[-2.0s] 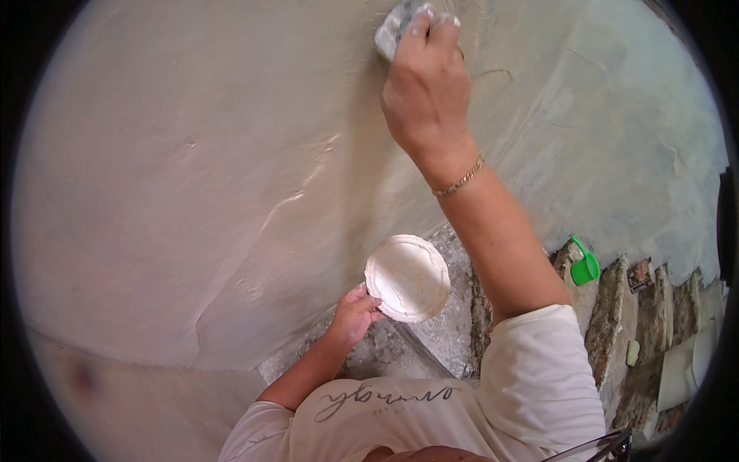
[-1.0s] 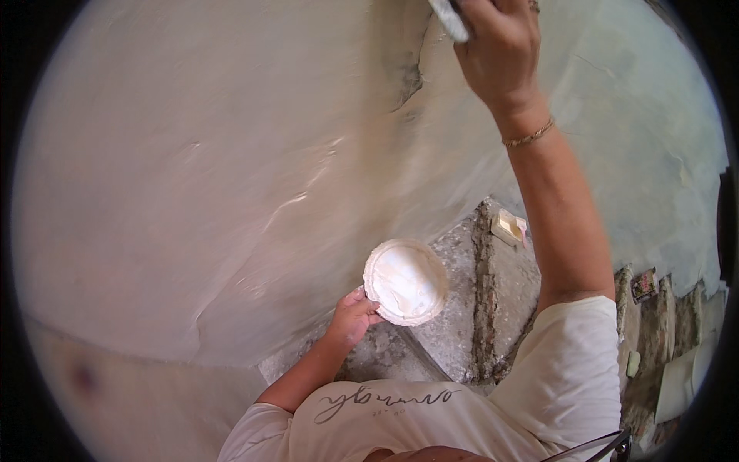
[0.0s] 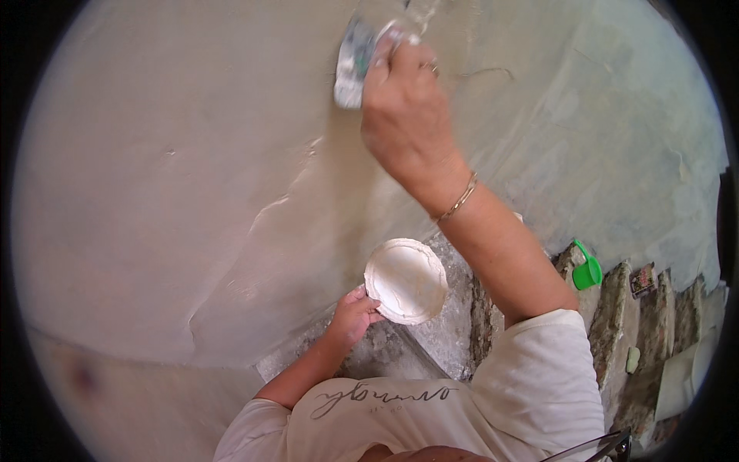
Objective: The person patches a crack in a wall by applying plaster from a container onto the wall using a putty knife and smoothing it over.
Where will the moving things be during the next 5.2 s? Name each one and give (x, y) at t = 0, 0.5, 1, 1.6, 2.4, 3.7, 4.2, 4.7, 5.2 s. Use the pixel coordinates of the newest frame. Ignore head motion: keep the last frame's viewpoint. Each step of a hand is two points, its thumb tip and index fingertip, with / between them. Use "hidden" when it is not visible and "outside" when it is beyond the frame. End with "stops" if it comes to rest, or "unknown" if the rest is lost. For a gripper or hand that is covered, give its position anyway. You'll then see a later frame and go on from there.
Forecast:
flat metal putty knife: (369, 52) (532, 16) (498, 68) (445, 118) (372, 142) (400, 21) (477, 43) (427, 40) (559, 15)
right hand: (391, 80)/(390, 30) (508, 46)/(499, 16) (489, 103)/(493, 53) (463, 133)/(456, 98) (391, 167)/(390, 128) (437, 26)/outside (468, 75)/(471, 63) (426, 50)/(417, 55) (527, 17)/(534, 9)

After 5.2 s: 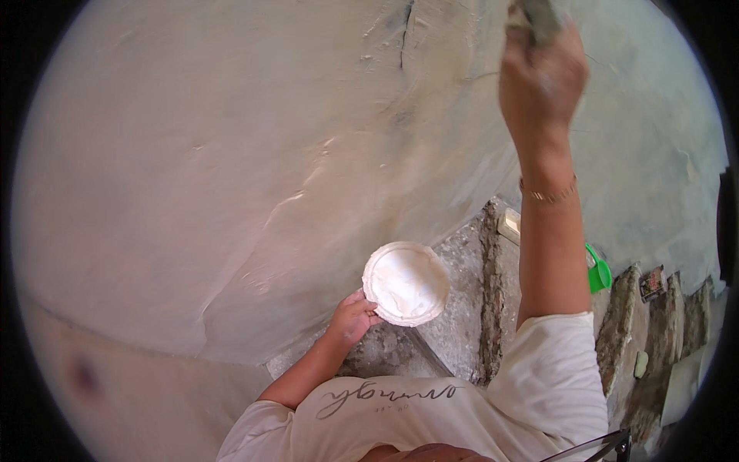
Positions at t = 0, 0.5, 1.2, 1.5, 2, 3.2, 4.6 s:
flat metal putty knife: (536, 16) (390, 138) (448, 34) (475, 12) (438, 28) (436, 42) (463, 14)
right hand: (502, 22)/(511, 12) (418, 157)/(412, 131) (467, 61)/(457, 38) (490, 3)/outside (465, 38)/(448, 6) (443, 79)/(447, 46) (444, 42)/(467, 3)

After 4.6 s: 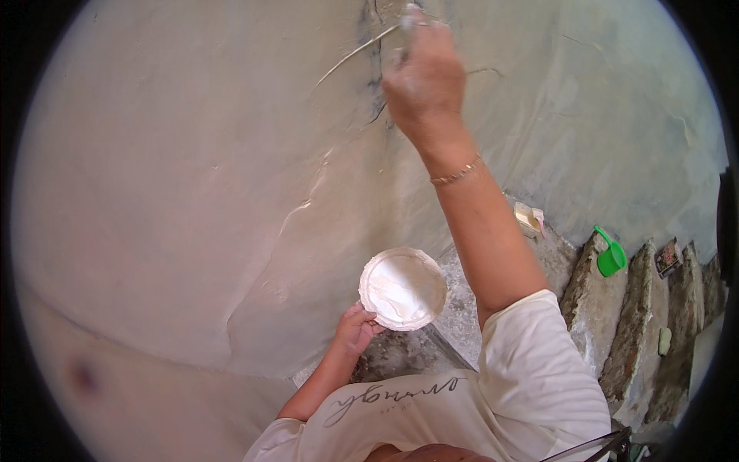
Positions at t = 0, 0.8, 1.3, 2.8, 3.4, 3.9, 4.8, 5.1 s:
round white plaster container: (403, 289) (406, 289) (411, 290) (414, 293) (417, 294) (408, 291) (441, 299) (430, 300)
flat metal putty knife: (406, 35) (357, 116) (363, 62) (369, 118) (445, 154) (467, 263) (440, 286) (435, 299)
left hand: (372, 314)/(377, 296) (377, 312)/(382, 295) (380, 311)/(386, 295) (383, 314)/(389, 298) (384, 315)/(391, 297) (379, 315)/(384, 296) (418, 319)/(423, 302) (410, 318)/(414, 303)
right hand: (394, 67)/(408, 23) (391, 146)/(362, 106) (379, 98)/(370, 63) (381, 157)/(370, 117) (448, 181)/(437, 138) (473, 276)/(460, 252) (454, 300)/(450, 286) (449, 305)/(445, 295)

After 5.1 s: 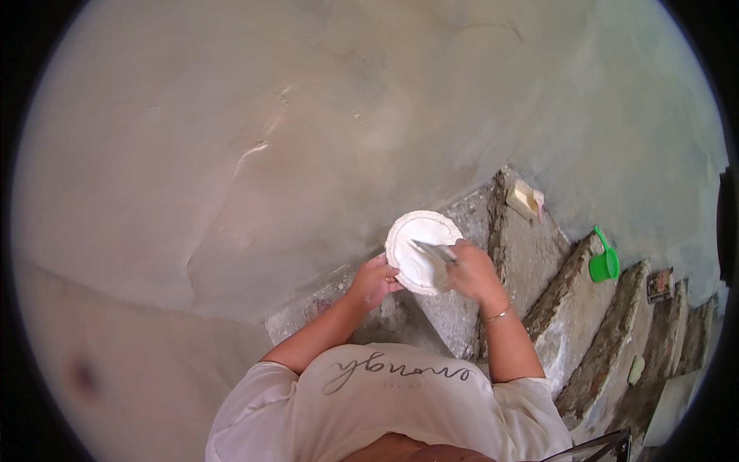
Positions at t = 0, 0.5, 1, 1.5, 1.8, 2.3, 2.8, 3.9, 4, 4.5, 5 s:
round white plaster container: (425, 252) (412, 254) (397, 253) (409, 251) (406, 253) (410, 251) stops
flat metal putty knife: (435, 251) outside outside outside outside outside outside outside outside (602, 2) outside
left hand: (396, 269)/(403, 252) (380, 274)/(386, 254) (367, 274)/(373, 256) (376, 272)/(383, 253) stops
right hand: (451, 262)/(448, 249) outside (484, 12)/outside outside outside (559, 10)/(543, 33) (409, 2)/(403, 9) (465, 5)/(458, 19) (473, 13)/(468, 27) (581, 13)/(586, 9) outside

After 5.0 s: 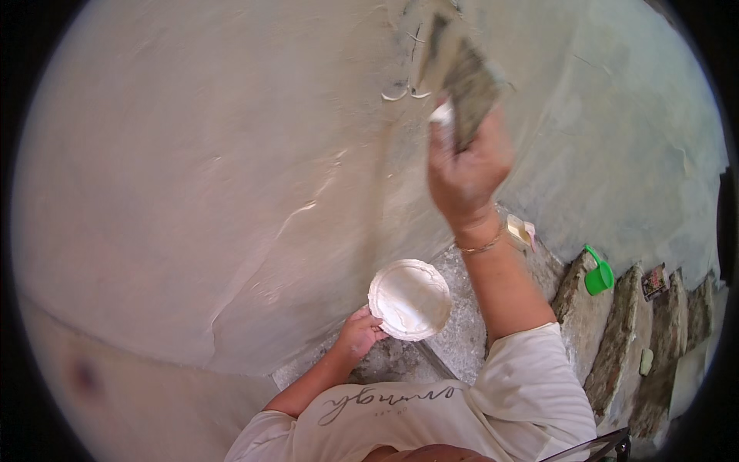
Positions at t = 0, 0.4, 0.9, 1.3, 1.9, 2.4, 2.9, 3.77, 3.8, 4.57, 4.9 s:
flat metal putty knife: (458, 75) (419, 63) (495, 42) (422, 34) (503, 116) (468, 105) (395, 167) (380, 103) (388, 105) (386, 215) (488, 109)
right hand: (433, 113)/(451, 80) (445, 99)/(438, 64) (499, 76)/(493, 32) (467, 58)/(446, 19) (491, 140)/(500, 107) (441, 136)/(446, 113) (413, 194)/(410, 157) (413, 129)/(393, 109) (426, 131)/(405, 109) (413, 233)/(388, 201) (465, 143)/(477, 104)

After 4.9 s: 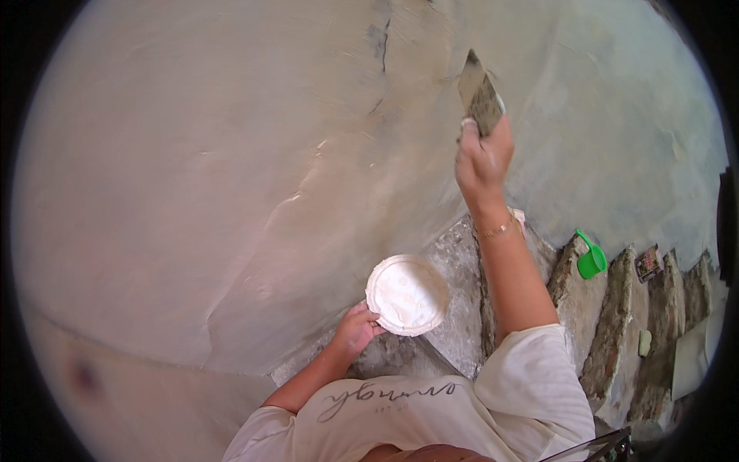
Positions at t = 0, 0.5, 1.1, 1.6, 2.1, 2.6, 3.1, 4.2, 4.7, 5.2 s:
round white plaster container: (408, 295) (403, 294) (403, 298) (400, 295) (396, 299) (395, 303) (392, 297) (393, 301) (398, 301) (394, 295)
flat metal putty knife: (480, 95) (416, 180) (430, 170) (419, 166) (445, 176) (393, 191) (503, 102) (421, 77) (462, 59) (385, 182)
left hand: (376, 313)/(384, 297) (374, 315)/(379, 299) (373, 317)/(379, 303) (374, 316)/(379, 302) (371, 320)/(375, 307) (368, 323)/(374, 309) (364, 319)/(370, 304) (366, 322)/(371, 305) (370, 320)/(378, 305) (368, 317)/(373, 301)
right hand: (458, 129)/(470, 90) (410, 206)/(408, 172) (411, 201)/(417, 178) (394, 213)/(395, 157) (433, 198)/(437, 180) (386, 220)/(382, 217) (483, 120)/(489, 105) (435, 109)/(432, 66) (464, 101)/(462, 47) (410, 195)/(387, 161)

